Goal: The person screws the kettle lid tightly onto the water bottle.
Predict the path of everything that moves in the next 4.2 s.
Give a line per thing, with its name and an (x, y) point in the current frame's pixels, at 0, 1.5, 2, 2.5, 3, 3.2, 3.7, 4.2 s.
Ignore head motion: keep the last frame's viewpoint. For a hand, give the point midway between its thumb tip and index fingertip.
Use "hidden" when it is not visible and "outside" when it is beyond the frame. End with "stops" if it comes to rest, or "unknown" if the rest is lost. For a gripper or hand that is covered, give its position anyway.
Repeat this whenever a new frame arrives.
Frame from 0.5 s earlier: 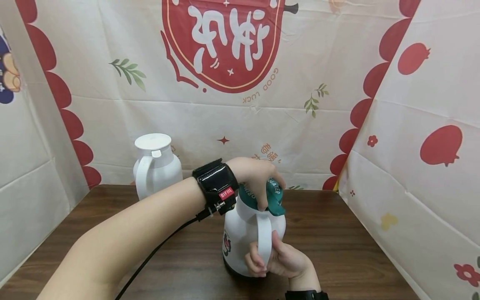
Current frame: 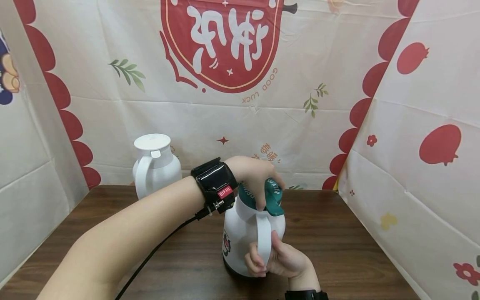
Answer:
left hand: (282, 199) (282, 195) (278, 168) (253, 165) (241, 200) (242, 210) stops

